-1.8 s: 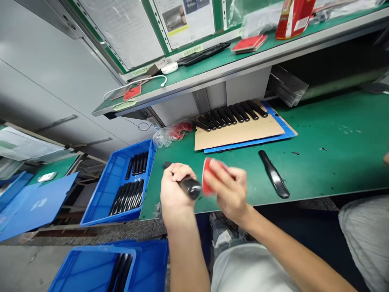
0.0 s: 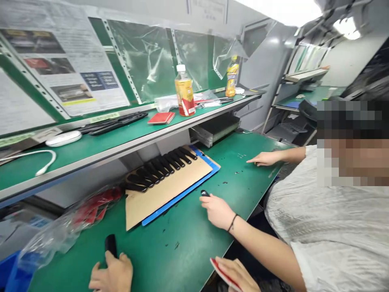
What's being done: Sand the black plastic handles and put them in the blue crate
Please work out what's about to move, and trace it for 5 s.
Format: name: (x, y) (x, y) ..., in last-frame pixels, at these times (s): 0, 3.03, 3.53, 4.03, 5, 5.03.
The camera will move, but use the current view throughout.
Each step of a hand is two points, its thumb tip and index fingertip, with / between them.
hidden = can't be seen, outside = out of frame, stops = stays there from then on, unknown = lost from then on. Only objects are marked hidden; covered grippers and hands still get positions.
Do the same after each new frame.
red and gray sanding pad: (226, 275) (228, 231) (223, 264) outside (232, 261) (233, 264)
black plastic handle: (111, 251) (133, 255) stops
right hand: (219, 269)/(212, 253) (239, 222)/(208, 221) unknown

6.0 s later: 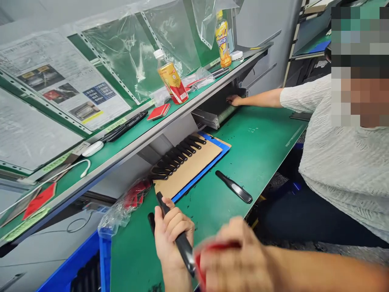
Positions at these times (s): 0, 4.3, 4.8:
red and gray sanding pad: (213, 258) (230, 216) (219, 211)
right hand: outside (233, 207)/(220, 210) unknown

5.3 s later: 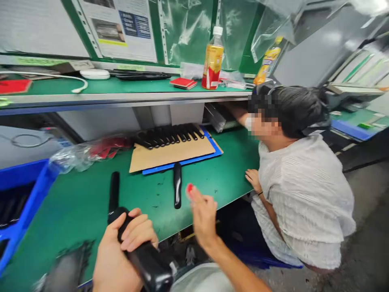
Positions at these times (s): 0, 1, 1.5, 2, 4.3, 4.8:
red and gray sanding pad: (190, 191) (204, 241) (205, 216) (206, 200) (169, 232) hidden
black plastic handle: (139, 250) (149, 232) (154, 232) (158, 232) (147, 200) (165, 191)
left hand: (135, 221)/(127, 221) (150, 210)/(141, 211) unknown
right hand: (196, 212)/(195, 199) (225, 227)/(191, 208) unknown

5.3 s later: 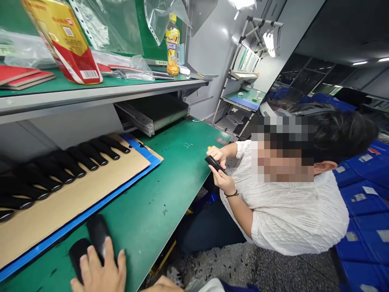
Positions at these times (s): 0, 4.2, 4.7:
black plastic handle: (81, 260) outside outside
right hand: (163, 275)/(156, 261) (135, 284)/outside outside

